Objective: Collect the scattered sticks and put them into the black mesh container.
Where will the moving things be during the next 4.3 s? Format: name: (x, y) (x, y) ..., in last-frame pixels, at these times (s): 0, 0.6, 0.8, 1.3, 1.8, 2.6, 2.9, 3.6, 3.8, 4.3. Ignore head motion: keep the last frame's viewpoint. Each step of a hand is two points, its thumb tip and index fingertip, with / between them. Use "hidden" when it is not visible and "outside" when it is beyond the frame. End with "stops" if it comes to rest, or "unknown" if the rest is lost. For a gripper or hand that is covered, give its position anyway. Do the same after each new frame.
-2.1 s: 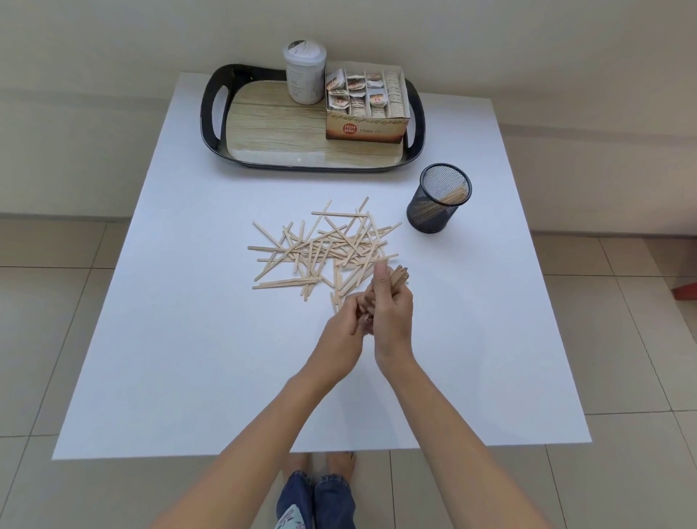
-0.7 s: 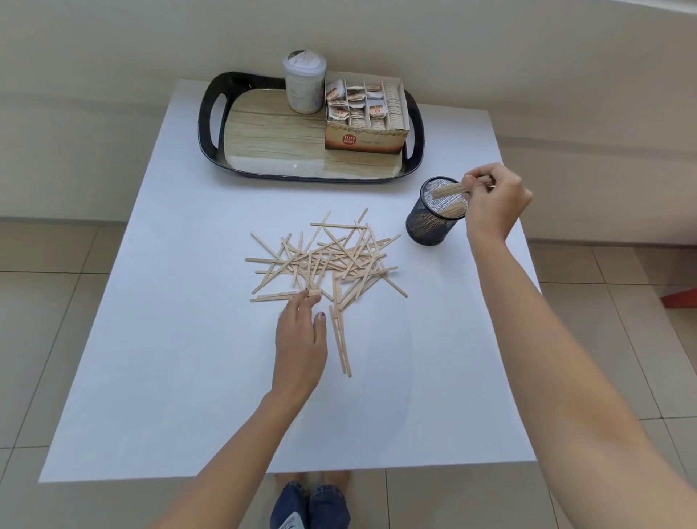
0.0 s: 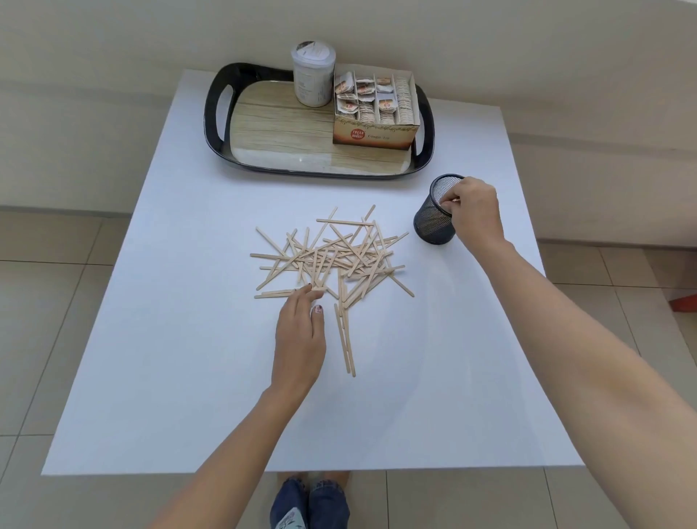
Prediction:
bundle of wooden sticks: hidden hidden (361, 270) (359, 269) (361, 272) (363, 280) (365, 283) (385, 253) (395, 249) (384, 274)
left hand: (313, 306)/(324, 290) (316, 322)/(320, 298) (310, 319)/(315, 295) (310, 324)/(307, 300) (313, 327)/(312, 306) (304, 321)/(316, 309) (308, 322)/(320, 311) (325, 290)/(338, 282) (341, 256)/(342, 238) (379, 241)/(401, 236)
right hand: (450, 207)/(445, 205) (428, 219)/(424, 221) (389, 276)/(374, 258) (379, 294)/(359, 265) (361, 296)/(364, 258) (367, 291)/(372, 273) (379, 285)/(376, 277) (399, 288)/(385, 273) (392, 271)/(384, 269) (373, 282)/(374, 280)

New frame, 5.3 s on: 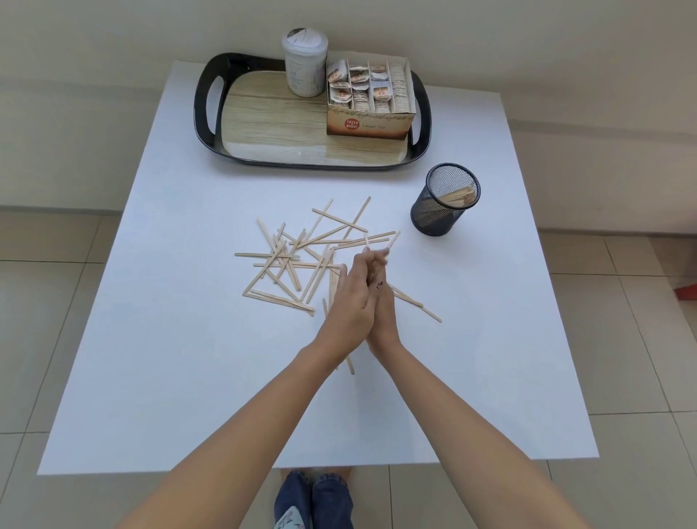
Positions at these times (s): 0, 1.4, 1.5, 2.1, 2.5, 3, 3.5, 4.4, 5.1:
bundle of wooden sticks: (376, 278) (398, 296) (398, 296) (370, 314) (372, 288) (371, 305) (363, 306) (349, 283) (459, 186)
left hand: (369, 283)/(385, 254) (307, 345)/(275, 309) (307, 344)/(277, 310) (306, 345)/(276, 310) (335, 302)/(338, 270) (357, 318)/(377, 289) (355, 306)/(378, 287) (326, 271)/(345, 265) (294, 323)/(311, 311)
right hand: (364, 274)/(354, 273) (409, 308)/(407, 303) (410, 307)/(410, 304) (357, 309)/(359, 327) (361, 294)/(354, 301) (350, 302)/(348, 310) (343, 309)/(333, 304) (373, 290)/(369, 279) (476, 180)/(462, 174)

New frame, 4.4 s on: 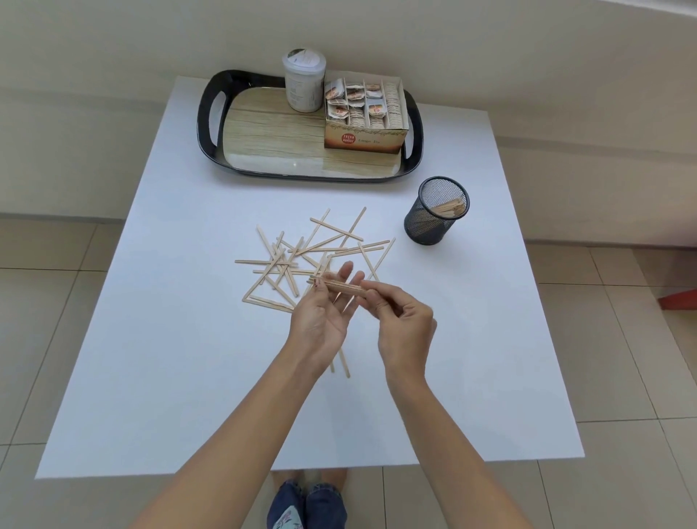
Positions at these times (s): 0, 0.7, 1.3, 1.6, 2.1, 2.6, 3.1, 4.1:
bundle of wooden sticks: (346, 288) (449, 198) (436, 212) stops
bundle of wooden sticks: hidden hidden hidden (360, 253) (358, 254) (367, 281) (365, 281) (341, 319)
left hand: (324, 277)/(342, 271) (293, 327)/(310, 316) (288, 334)/(307, 326) (286, 326)/(308, 318) (277, 325)/(295, 318) (278, 321)/(297, 318) (283, 334)/(294, 322) (283, 309)/(276, 280)
right hand: (369, 295)/(365, 284) (465, 192)/(452, 186) (444, 201)/(436, 203) (412, 211)/(404, 214) (383, 271)/(366, 239) (388, 285)/(383, 284) (386, 291)/(375, 283) (347, 322)/(353, 316)

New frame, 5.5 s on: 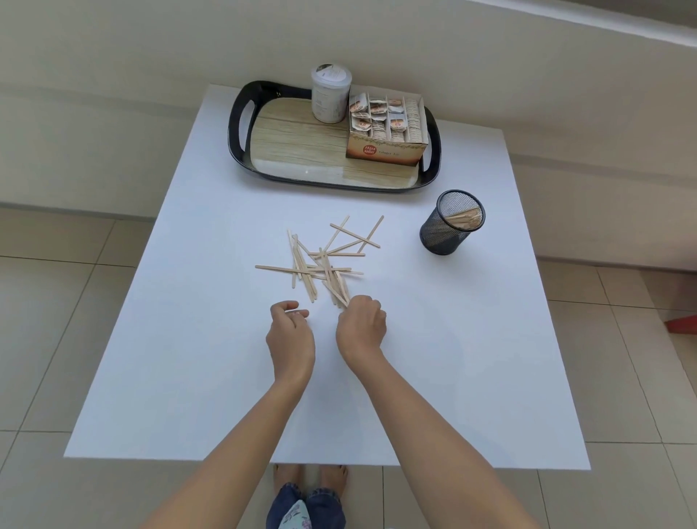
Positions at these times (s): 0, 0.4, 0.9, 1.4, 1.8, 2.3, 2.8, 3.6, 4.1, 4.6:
bundle of wooden sticks: (347, 303) (367, 298) (392, 289) (390, 293) (385, 301) (375, 288) (346, 268) (365, 273) (386, 285) (365, 305)
left hand: (289, 317)/(299, 306) (308, 304)/(320, 296) (363, 296)/(365, 279) (383, 292)/(392, 280) (380, 304)/(389, 282) (315, 329)/(327, 300) (305, 332)/(315, 307) (327, 334)/(313, 297) stops
right hand: (356, 312)/(360, 307) (379, 319)/(373, 308) (393, 309)/(382, 302) (369, 295)/(364, 308) (371, 305)/(370, 315) (370, 297)/(369, 291) (334, 279)/(354, 263) (374, 284)/(377, 276) (395, 300)/(396, 292) (363, 313)/(370, 311)

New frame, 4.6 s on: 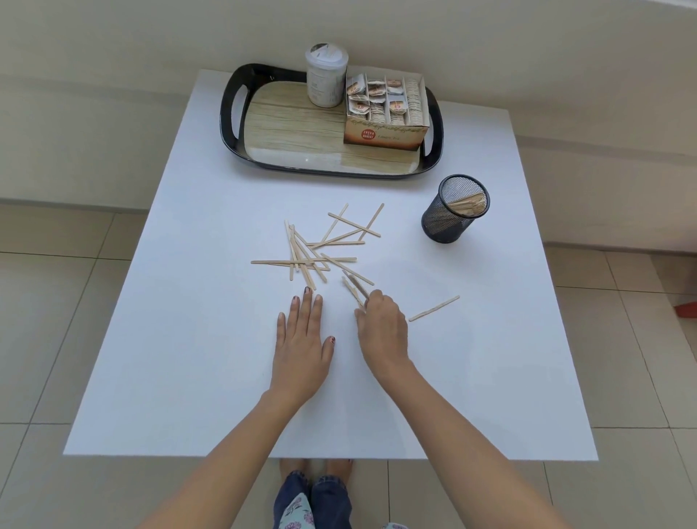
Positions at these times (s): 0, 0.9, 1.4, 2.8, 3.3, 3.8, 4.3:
bundle of wooden sticks: (365, 297) (363, 283) (363, 296) (431, 231) (475, 187) (467, 197) (463, 196)
left hand: (327, 332)/(312, 292) (356, 286)/(360, 267) (358, 299)/(377, 291) (324, 291)/(334, 280) (323, 314)/(324, 295) stops
right hand: (363, 305)/(370, 303) (348, 286)/(328, 290) (341, 297)/(330, 301) (445, 241)/(444, 230) (498, 186)/(483, 173) (493, 184)/(479, 176) (441, 310)/(427, 294)

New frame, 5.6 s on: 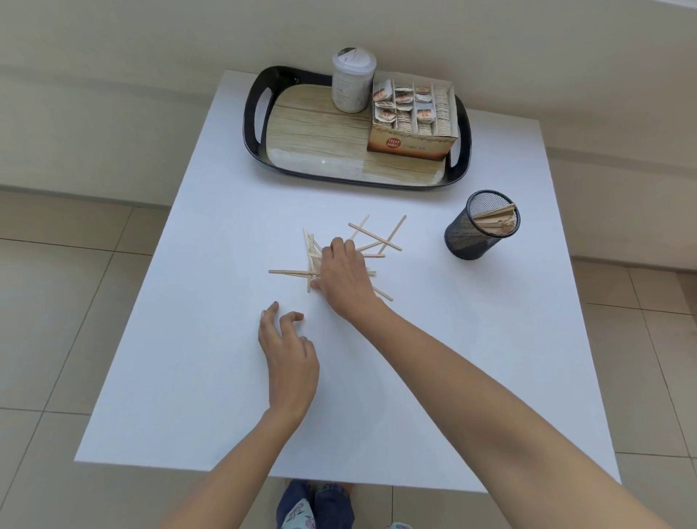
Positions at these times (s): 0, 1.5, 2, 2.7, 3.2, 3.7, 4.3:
bundle of wooden sticks: (327, 267) (379, 250) (374, 273) (382, 293) (381, 286) (383, 263) (365, 251)
left hand: (294, 341)/(301, 318) (318, 283)/(311, 260) (360, 291)/(377, 258) (376, 303)/(387, 276) (361, 303)/(366, 271) (345, 311)/(353, 279) (321, 305)/(332, 275)
right hand: (316, 273)/(326, 254) (380, 255)/(364, 259) (364, 290)/(359, 281) (357, 300)/(367, 302) (378, 284)/(375, 287) (378, 270)/(373, 275) (369, 246)/(362, 244)

